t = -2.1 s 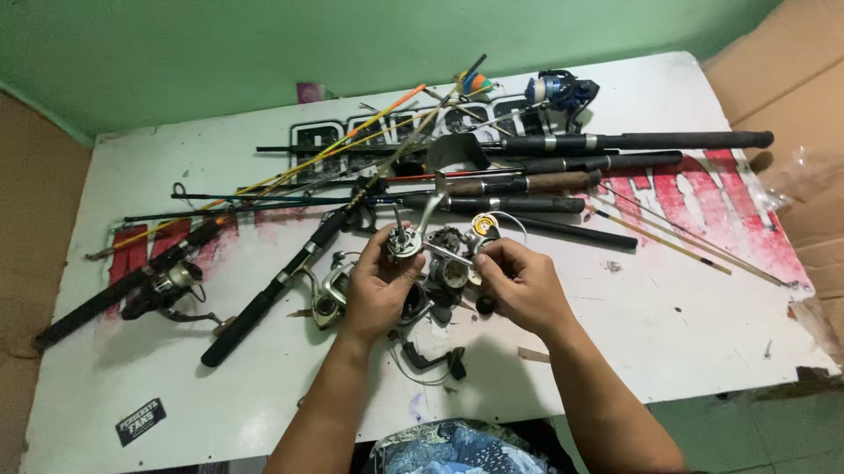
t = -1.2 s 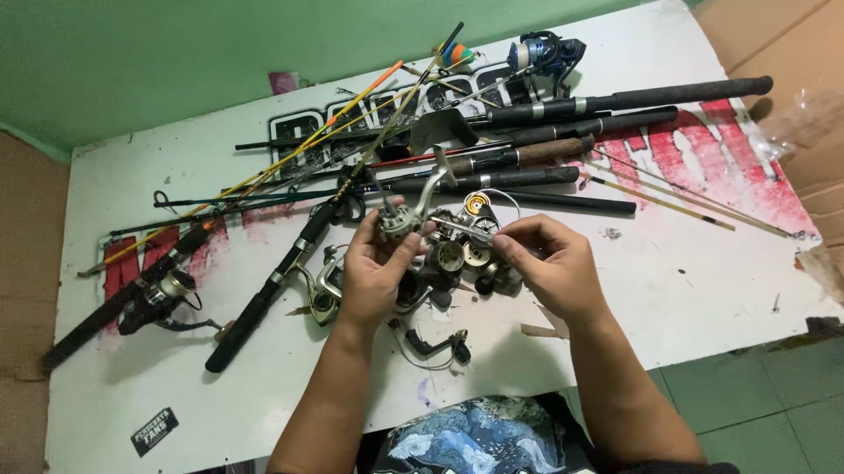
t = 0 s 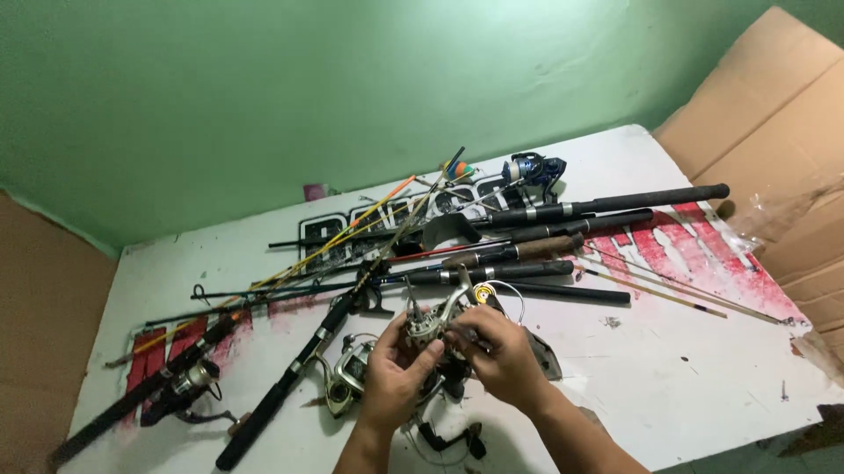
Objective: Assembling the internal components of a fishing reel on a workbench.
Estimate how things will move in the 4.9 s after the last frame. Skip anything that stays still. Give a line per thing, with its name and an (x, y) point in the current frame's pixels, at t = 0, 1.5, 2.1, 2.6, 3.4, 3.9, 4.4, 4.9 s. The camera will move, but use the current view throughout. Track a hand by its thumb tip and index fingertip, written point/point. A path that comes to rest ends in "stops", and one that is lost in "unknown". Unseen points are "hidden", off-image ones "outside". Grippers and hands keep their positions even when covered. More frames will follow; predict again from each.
slim metal screwdriver: (464, 341) (457, 357) (458, 363) (468, 343) (473, 343) (474, 342) (478, 339) (482, 335)
left hand: (440, 348)/(431, 309) (431, 354)/(424, 322) (433, 354)/(426, 320) (441, 355)/(432, 318) (444, 362)/(432, 318) (446, 361)/(432, 317) (430, 351)/(417, 314) (433, 354)/(411, 313)
right hand: (450, 339)/(450, 331) (445, 353)/(448, 342) (456, 355)/(448, 340) (453, 348)/(450, 339) (451, 343)/(451, 340) (457, 348)/(452, 338) (463, 340)/(462, 332) (450, 329)/(448, 324)

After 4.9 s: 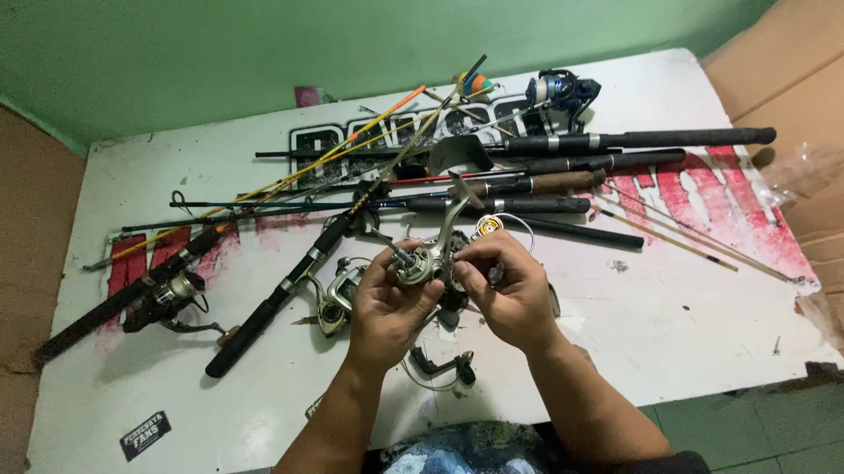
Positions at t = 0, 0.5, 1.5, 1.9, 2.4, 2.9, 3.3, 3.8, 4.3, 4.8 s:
silver fishing reel body: (418, 265) (422, 275) (422, 275) (422, 271) (427, 273) (428, 274) (426, 272) (384, 245) (375, 253) (378, 258)
slim metal screwdriver: (493, 273) (486, 279) (467, 304) (463, 306) (468, 298) (469, 301) (470, 291) (477, 259) (455, 264) (451, 265)
left hand: (438, 288)/(417, 243) (446, 295)/(426, 249) (443, 303)/(430, 253) (442, 299)/(429, 251) (443, 300)/(436, 253) (446, 302)/(439, 253) (444, 301)/(436, 253) (410, 267)/(390, 229) (400, 274)/(370, 236) (407, 275)/(377, 239)
right hand: (459, 264)/(457, 258) (451, 269)/(453, 264) (456, 286)/(454, 270) (458, 291)/(455, 270) (463, 288)/(459, 273) (464, 299)/(459, 275) (464, 293)/(459, 271) (478, 282)/(475, 255) (464, 277)/(454, 252) (466, 277)/(450, 252)

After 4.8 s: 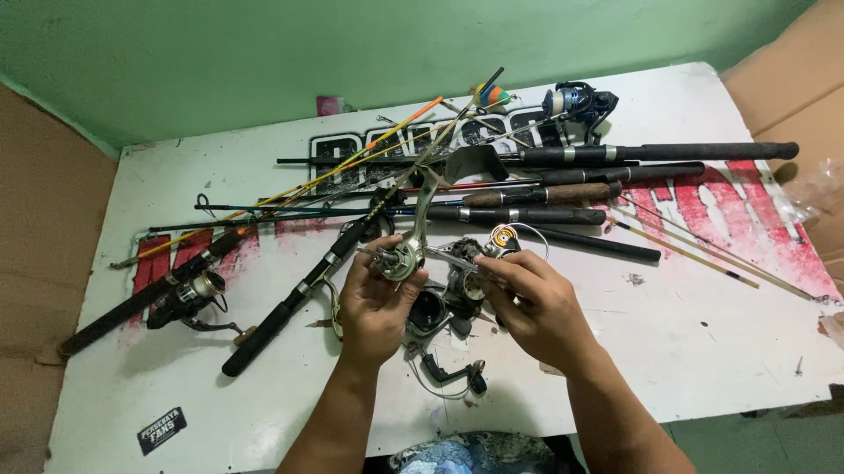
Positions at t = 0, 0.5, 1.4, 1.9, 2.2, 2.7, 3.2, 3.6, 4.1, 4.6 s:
silver fishing reel body: (400, 259) (408, 268) (411, 269) (413, 271) (412, 273) (413, 268) (405, 261) (385, 243) (387, 244) (397, 257)
slim metal screwdriver: (472, 269) (471, 271) (478, 273) (476, 273) (476, 274) (478, 274) (474, 273) (470, 276) (463, 286) (464, 284)
left hand: (427, 277)/(400, 241) (426, 283)/(407, 251) (430, 287)/(414, 250) (429, 290)/(413, 253) (430, 290)/(412, 253) (432, 288)/(416, 249) (425, 284)/(407, 246) (384, 263)/(372, 220) (396, 261)/(372, 222) (422, 279)/(386, 238)
right hand: (486, 281)/(472, 255) (485, 290)/(481, 263) (487, 290)/(487, 277) (489, 285)/(485, 279) (487, 290)/(486, 283) (486, 287)/(487, 280) (481, 289)/(484, 284) (483, 301)/(485, 280) (472, 297)/(468, 281) (478, 293)/(469, 276)

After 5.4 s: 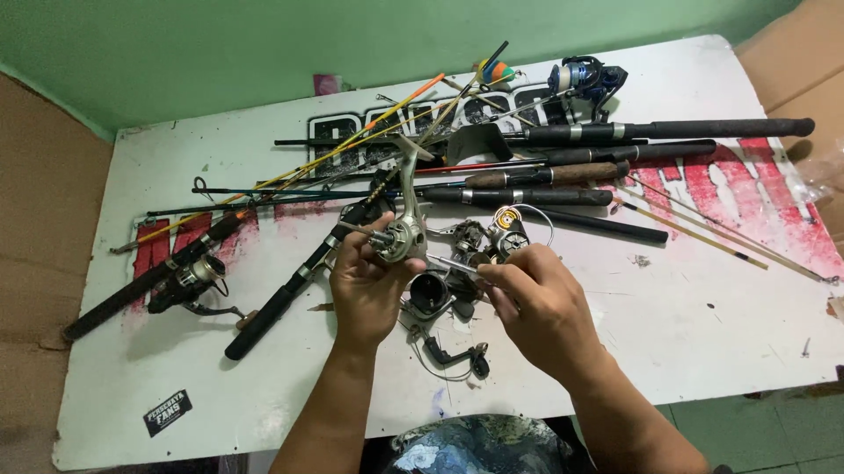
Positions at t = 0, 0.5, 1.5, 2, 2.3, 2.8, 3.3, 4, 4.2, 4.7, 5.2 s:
silver fishing reel body: (401, 238) (405, 243) (408, 235) (412, 234) (414, 239) (415, 244) (415, 247) (417, 248) (417, 248) (385, 240) (380, 241)
left hand: (430, 263)/(389, 212) (436, 269)/(398, 221) (421, 260)/(401, 210) (422, 264)/(406, 213) (426, 266)/(412, 217) (428, 267)/(413, 222) (427, 272)/(411, 224) (429, 273)/(415, 225) (428, 271)/(415, 224) (388, 258)/(373, 216) (394, 261)/(369, 220)
right hand: (494, 281)/(482, 272) (488, 285)/(483, 275) (485, 281)/(472, 262) (483, 286)/(478, 265) (478, 291)/(474, 282) (481, 288)/(481, 275) (474, 290)/(472, 284) (472, 293)/(475, 292) (472, 291)/(476, 295) (480, 291)/(473, 281) (475, 288)/(467, 266)

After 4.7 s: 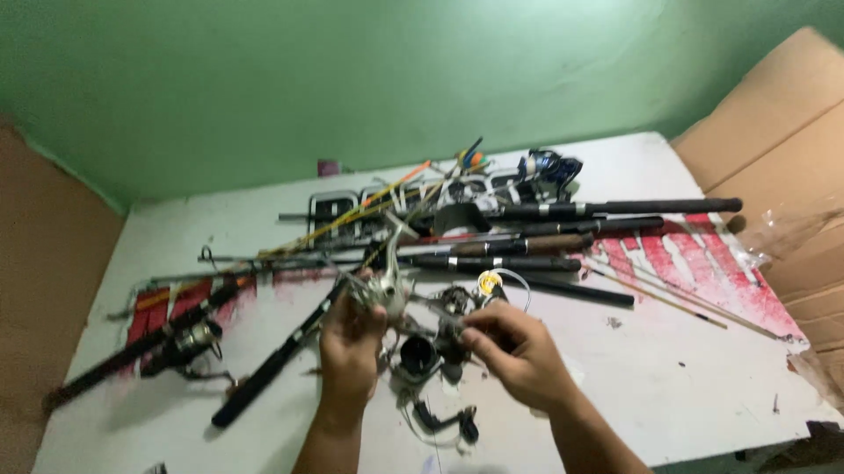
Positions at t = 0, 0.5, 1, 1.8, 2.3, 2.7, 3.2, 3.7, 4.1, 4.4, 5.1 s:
silver fishing reel body: (380, 296) (377, 296) (385, 301) (394, 309) (377, 287) (380, 289) (386, 298) (390, 304) (390, 306) (389, 306) (390, 297)
left hand: (383, 312)/(369, 274) (389, 314)/(366, 277) (401, 322)/(378, 286) (415, 324)/(390, 290) (382, 304)/(360, 269) (390, 306)/(364, 269) (413, 316)/(385, 280) (406, 325)/(389, 287) (409, 325)/(390, 289) (408, 327)/(389, 289) (411, 316)/(388, 277)
right hand: (467, 340)/(460, 332) (462, 338)/(454, 317) (463, 327)/(450, 312) (463, 326)/(454, 314) (459, 335)/(450, 320) (458, 336)/(451, 320) (455, 335)/(451, 317) (450, 340)/(454, 322) (455, 341)/(457, 332) (455, 342)/(460, 335) (456, 335)/(456, 329)

